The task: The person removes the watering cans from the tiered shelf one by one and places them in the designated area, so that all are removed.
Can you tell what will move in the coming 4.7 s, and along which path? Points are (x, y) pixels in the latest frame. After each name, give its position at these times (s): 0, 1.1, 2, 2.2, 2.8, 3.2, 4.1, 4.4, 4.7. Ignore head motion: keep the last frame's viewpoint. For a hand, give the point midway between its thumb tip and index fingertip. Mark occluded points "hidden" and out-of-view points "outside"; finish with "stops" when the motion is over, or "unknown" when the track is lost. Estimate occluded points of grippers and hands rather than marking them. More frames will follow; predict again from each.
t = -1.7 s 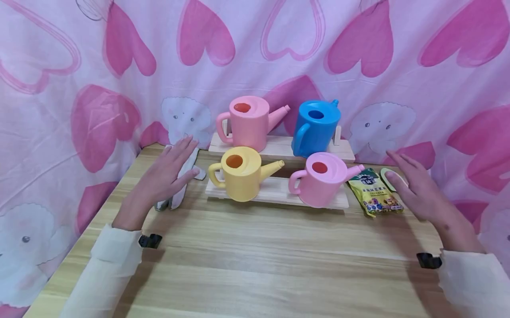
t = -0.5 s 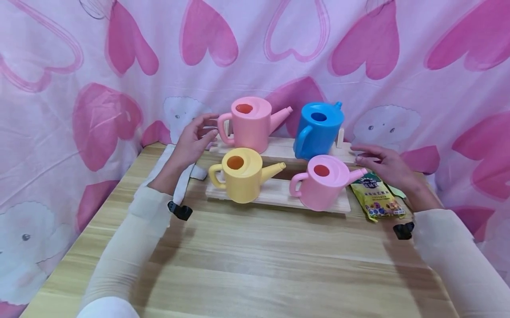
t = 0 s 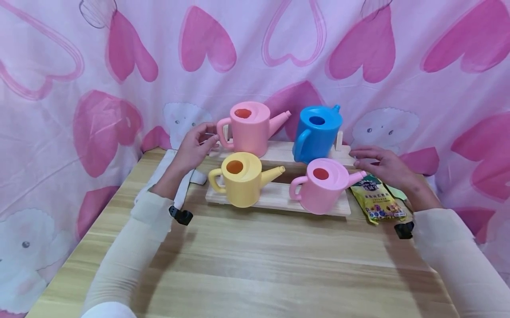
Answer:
salmon pink watering can: (250, 128) (249, 128) (236, 100) (242, 103) (287, 157) (322, 204) (353, 244) (357, 246) (358, 241)
left hand: (220, 130) (222, 132) (206, 114) (208, 119) (244, 165) (279, 207) (321, 256) (326, 262) (333, 262)

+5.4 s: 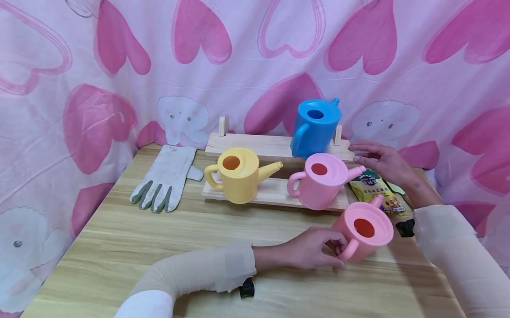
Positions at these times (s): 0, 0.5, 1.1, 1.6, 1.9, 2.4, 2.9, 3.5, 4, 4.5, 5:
blue watering can: (316, 128) (316, 128) (316, 128) (316, 128) (316, 128) (316, 128) (316, 128) (316, 128) (313, 127) (314, 117) (315, 118)
left hand: (347, 262) (347, 261) (340, 242) (319, 174) (301, 142) (299, 134) (301, 134) (301, 138) (301, 137) (300, 129) (294, 134)

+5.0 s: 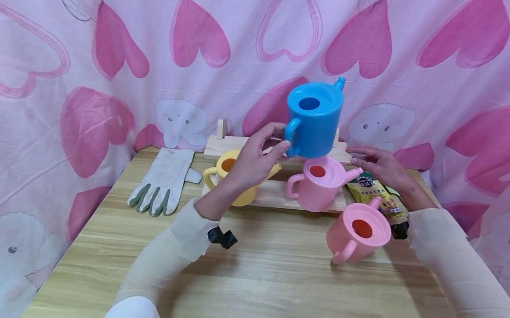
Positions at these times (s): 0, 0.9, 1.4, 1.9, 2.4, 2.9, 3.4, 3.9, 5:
blue watering can: (314, 120) (301, 187) (307, 222) (308, 234) stops
left hand: (293, 137) (269, 205) (277, 243) (285, 256) (285, 254) (285, 254) (282, 248) (263, 222) (203, 168)

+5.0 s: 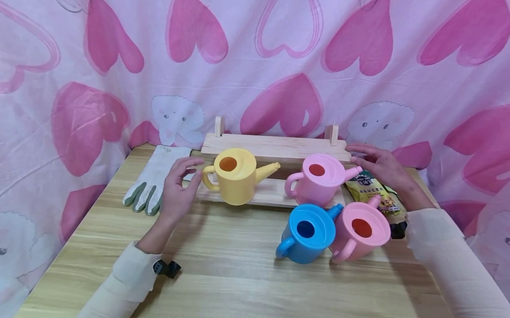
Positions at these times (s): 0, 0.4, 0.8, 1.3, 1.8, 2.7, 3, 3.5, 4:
yellow watering can: (236, 177) (236, 177) (236, 177) (236, 176) (235, 177) (236, 195) (237, 204) (240, 209) (242, 214)
left hand: (201, 167) (205, 168) (206, 169) (207, 170) (205, 172) (202, 191) (204, 202) (207, 210) (210, 215)

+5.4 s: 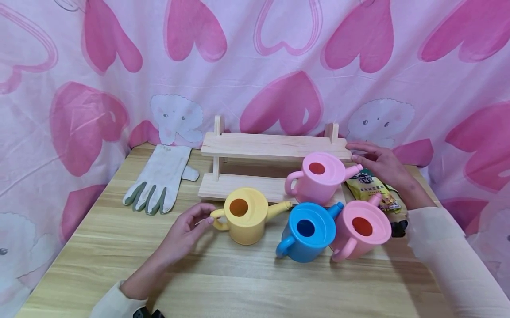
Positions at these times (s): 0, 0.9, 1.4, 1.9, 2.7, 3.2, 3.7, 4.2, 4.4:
light pink watering can: (320, 178) (320, 178) (320, 178) (320, 178) (320, 178) (320, 178) (316, 174) (312, 166) (307, 159)
left hand: (216, 216) (234, 180) (268, 168) (289, 171) (296, 184) (296, 177) (293, 165) (288, 156) (281, 152)

